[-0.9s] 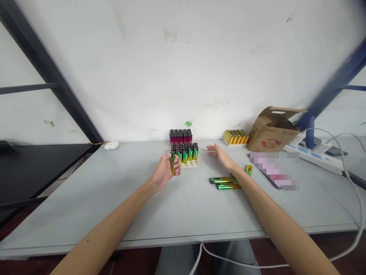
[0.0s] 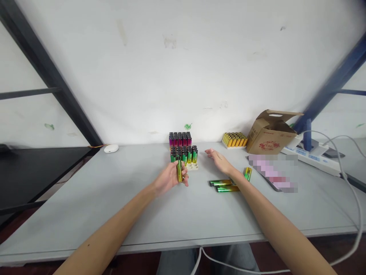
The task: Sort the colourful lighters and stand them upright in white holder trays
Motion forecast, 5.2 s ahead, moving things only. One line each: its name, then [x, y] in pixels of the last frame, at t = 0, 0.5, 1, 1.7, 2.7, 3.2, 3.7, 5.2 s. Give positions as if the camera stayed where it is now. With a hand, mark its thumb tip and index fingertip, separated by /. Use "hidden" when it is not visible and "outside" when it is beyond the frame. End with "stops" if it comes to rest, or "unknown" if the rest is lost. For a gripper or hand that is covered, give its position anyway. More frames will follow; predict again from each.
green and gold lighter: [179, 171] [180, 167] [178, 165] [187, 166] [191, 157] stops
green and gold lighter: [220, 183] [220, 183] [220, 183] hidden hidden [221, 183] [216, 177] [177, 165]
left hand: [179, 160]/[183, 167] [186, 163]/[189, 168] [182, 159]/[187, 164] [192, 174]/[195, 175] [167, 153]/[193, 169] [183, 165]/[188, 172] [183, 166]/[187, 174] [173, 154]/[182, 162]
right hand: [211, 148]/[204, 152] [226, 140]/[208, 144] [233, 137]/[209, 140] [190, 164]/[189, 160] [196, 159]/[191, 154] [213, 184]/[214, 176] [209, 175]/[214, 169] [221, 197]/[214, 180]

